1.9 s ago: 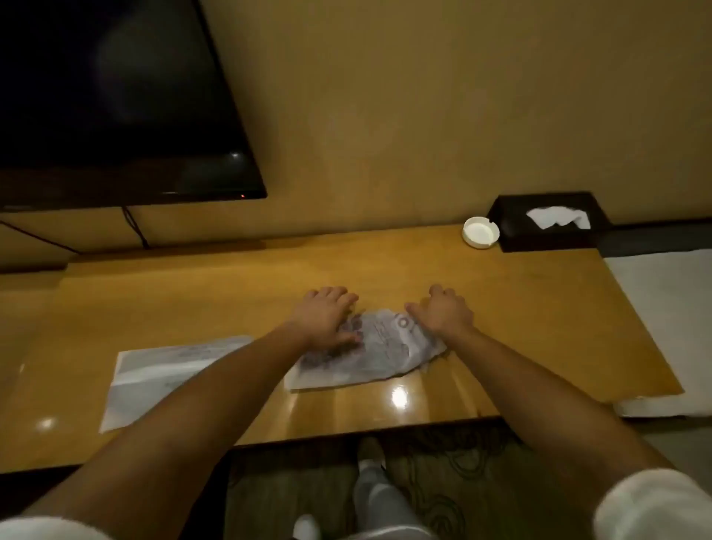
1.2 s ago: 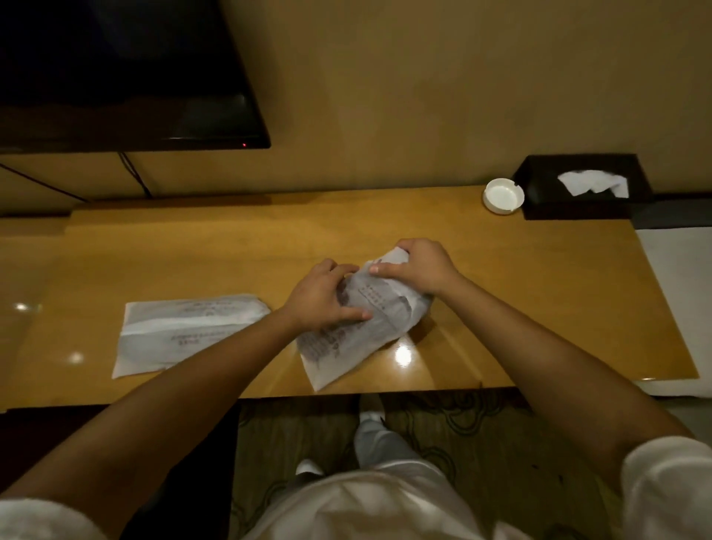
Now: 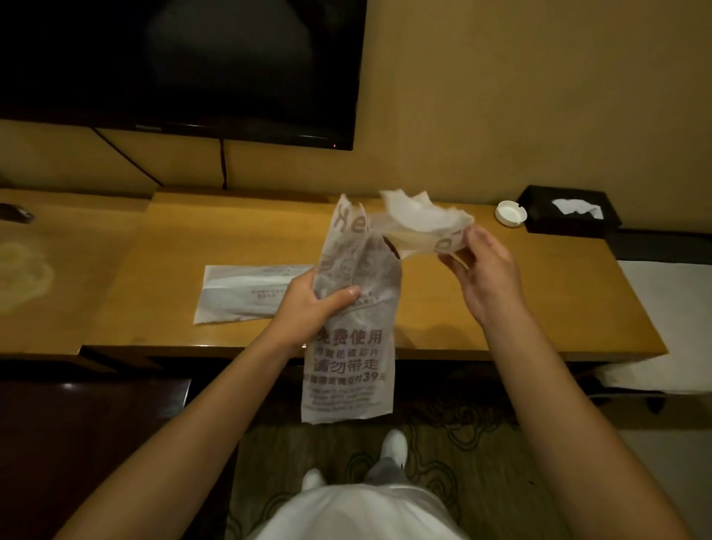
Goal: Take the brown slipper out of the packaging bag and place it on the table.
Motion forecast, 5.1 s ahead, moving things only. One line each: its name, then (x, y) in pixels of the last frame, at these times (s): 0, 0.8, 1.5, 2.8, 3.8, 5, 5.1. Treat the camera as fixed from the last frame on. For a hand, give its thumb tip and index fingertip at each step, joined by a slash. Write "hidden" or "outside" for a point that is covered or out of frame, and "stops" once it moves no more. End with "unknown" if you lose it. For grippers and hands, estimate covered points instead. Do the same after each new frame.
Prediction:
white printed packaging bag: (356, 312) (368, 329) (344, 348) (435, 283) (549, 180) (548, 222) (548, 222)
brown slipper: hidden (422, 280) (406, 287) (413, 251) (399, 220) (426, 263) (430, 272)
brown slipper: hidden hidden hidden (431, 249) (393, 245) hidden hidden
left hand: (356, 287)/(351, 275) (368, 309)/(375, 285) (373, 320)/(374, 298) (371, 243)/(381, 237) (354, 213)/(355, 215) (389, 302)/(389, 303) (409, 313)/(402, 313)
right hand: (461, 231)/(453, 229) (410, 287)/(405, 287) (372, 306)/(382, 282) (438, 206)/(410, 215) (476, 207)/(475, 221) (429, 253)/(429, 252) (432, 260)/(434, 258)

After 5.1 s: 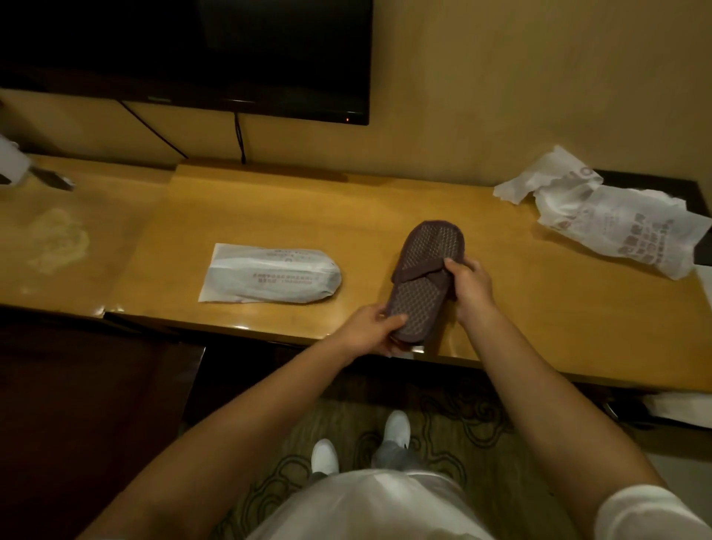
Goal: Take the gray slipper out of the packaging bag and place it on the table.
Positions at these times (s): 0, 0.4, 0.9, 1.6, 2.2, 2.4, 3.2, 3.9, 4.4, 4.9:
white printed packaging bag: (270, 274) (270, 274) (256, 274) (301, 351) (264, 350) (254, 349) (258, 339) (269, 348) (291, 352) (198, 288)
brown slipper: (424, 281) (429, 306) (429, 304) (429, 334) stops
gray slipper: hidden hidden hidden hidden hidden hidden (328, 263) (297, 268) (348, 267) (363, 319)
left hand: (405, 319)/(400, 315) (377, 307)/(372, 279) (297, 292)/(300, 260) (320, 288)/(321, 258) (287, 296)/(292, 273) (292, 307)/(295, 282) (288, 286)/(280, 261) (285, 318)/(283, 285) (301, 332)/(297, 279) (183, 266)/(210, 243)
right hand: (445, 258)/(448, 255) (451, 285)/(483, 267) (422, 304)/(434, 284) (320, 261)/(338, 238) (354, 258)/(368, 265) (310, 257)/(314, 245) (312, 278)/(326, 242) (279, 300)/(262, 301) (319, 269)/(335, 258) (373, 232)/(404, 208)

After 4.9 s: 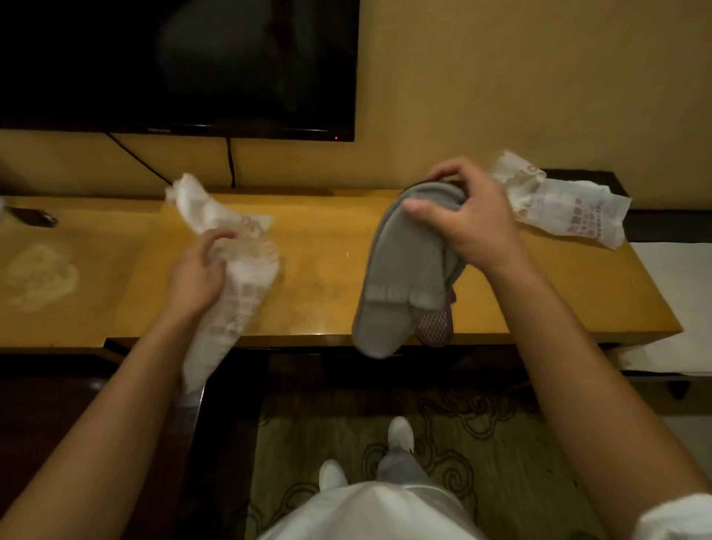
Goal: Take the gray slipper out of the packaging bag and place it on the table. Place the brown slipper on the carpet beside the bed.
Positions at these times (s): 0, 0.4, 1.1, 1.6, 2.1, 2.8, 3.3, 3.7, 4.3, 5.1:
white printed packaging bag: (231, 284) (401, 301) (485, 171) (465, 192) (465, 192) hidden hidden hidden hidden hidden
brown slipper: (436, 318) (436, 318) (436, 318) (412, 273) (293, 288) outside outside hidden hidden hidden
brown slipper: hidden hidden hidden hidden (248, 291) outside hidden hidden hidden hidden
gray slipper: (403, 271) (361, 268) (349, 257) (326, 292) (194, 397) outside hidden hidden hidden hidden
gray slipper: (454, 262) (424, 239) (377, 275) (355, 306) (233, 392) outside hidden hidden hidden hidden
left hand: (219, 263)/(242, 241) (354, 253)/(359, 254) (337, 227)/(345, 233) (309, 254)/(312, 256) (151, 368)/(137, 345) unknown
right hand: (407, 196)/(426, 178) (425, 176)/(391, 193) (432, 261)/(449, 276) (405, 274)/(419, 262) (297, 297)/(292, 272) outside outside unknown

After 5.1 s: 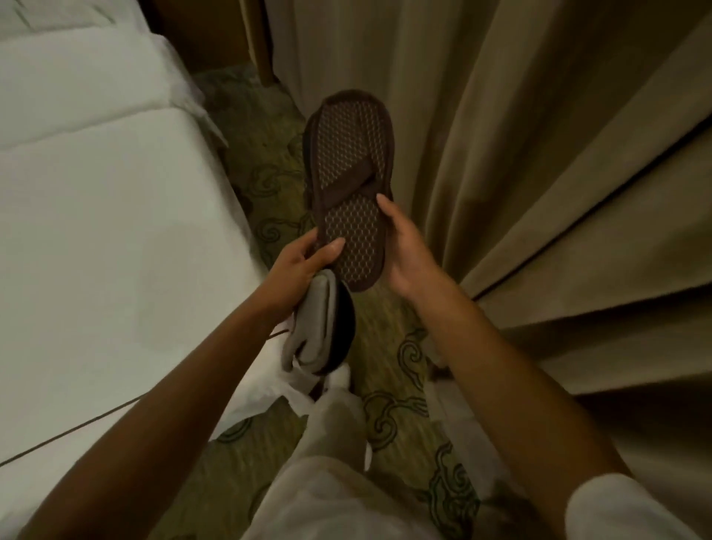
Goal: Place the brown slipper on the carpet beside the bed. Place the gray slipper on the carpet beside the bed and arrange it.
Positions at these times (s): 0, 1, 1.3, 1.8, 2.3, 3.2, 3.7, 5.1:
brown slipper: (353, 189) (309, 206) (310, 235) (294, 247) (288, 255) hidden hidden hidden
brown slipper: (311, 178) (318, 203) (320, 228) (318, 237) (323, 246) hidden hidden hidden
gray slipper: (313, 321) (316, 259) (319, 274) (310, 271) (313, 268) (321, 203) (114, 266) hidden
gray slipper: (340, 323) (327, 270) (331, 280) (322, 277) (325, 275) (285, 261) (171, 221) hidden
left hand: (338, 241)/(346, 227) (314, 230)/(316, 238) (314, 252)/(314, 261) (294, 258)/(286, 265) (291, 259)/(291, 265) (324, 224)/(288, 206) (97, 328)/(39, 299) unknown
right hand: (374, 201)/(349, 206) (309, 228)/(309, 231) (313, 250)/(314, 253) (317, 254)/(329, 247) (319, 256)/(317, 260) (318, 163)/(316, 165) (120, 267)/(93, 310) unknown

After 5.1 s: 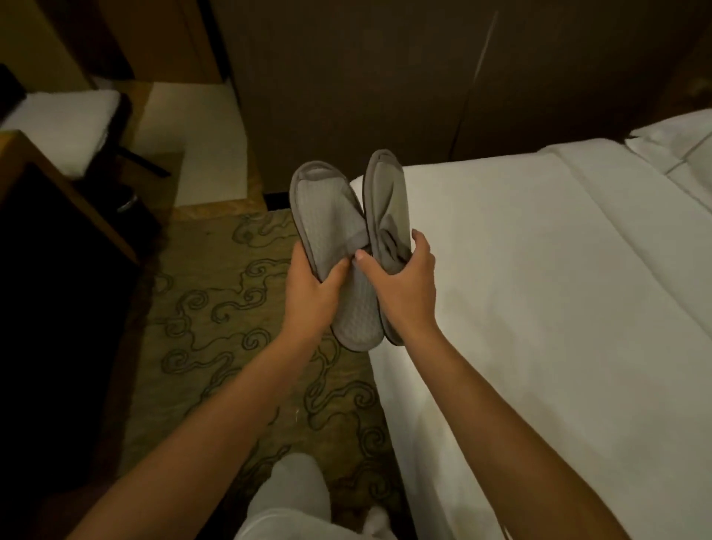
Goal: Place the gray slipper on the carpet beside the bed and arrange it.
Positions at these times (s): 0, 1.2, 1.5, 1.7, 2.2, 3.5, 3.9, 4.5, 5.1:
gray slipper: (337, 254) (300, 42) (325, 31) (342, 29) (389, 71) (391, 200) stops
gray slipper: (389, 243) (338, 38) (362, 43) (374, 51) (414, 85) (411, 202) (412, 204) stops
left hand: (349, 257)/(322, 228) (302, 40)/(296, 22) (329, 34)/(331, 23) (347, 36)/(347, 26) (389, 75)/(393, 74) (393, 198)/(395, 198) (405, 205)/(414, 205) stops
right hand: (358, 249)/(410, 228) (325, 36)/(344, 25) (349, 38)/(374, 30) (362, 40)/(392, 39) (404, 76)/(429, 76) (395, 203)/(399, 211) (386, 204)/(388, 210) (388, 203)/(387, 206) (393, 200)/(391, 202)

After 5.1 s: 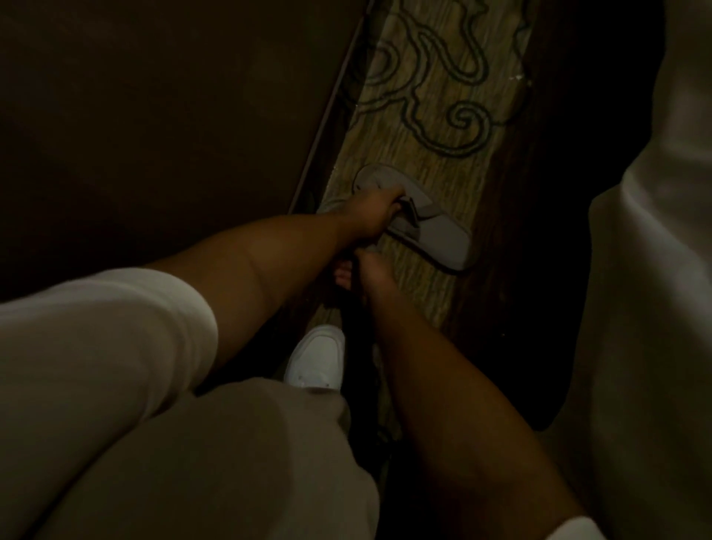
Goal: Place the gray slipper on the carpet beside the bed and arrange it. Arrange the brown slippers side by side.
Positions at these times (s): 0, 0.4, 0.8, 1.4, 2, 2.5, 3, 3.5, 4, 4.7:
gray slipper: (354, 252) (393, 259) (390, 263) (394, 258) (390, 260) (378, 273) (378, 273) (378, 273) hidden hidden
gray slipper: (414, 217) (397, 204) (398, 204) (400, 206) (398, 205) (402, 208) (402, 208) (402, 208) hidden hidden
left hand: (398, 204)/(398, 199) (379, 195)/(371, 192) (371, 208)/(373, 201) (371, 209)/(374, 193) (350, 224)/(362, 189) (372, 7)/outside unknown
right hand: (351, 250)/(342, 253) (377, 246)/(371, 257) (372, 256)/(373, 256) (376, 251)/(375, 247) (375, 243)/(398, 242) unknown

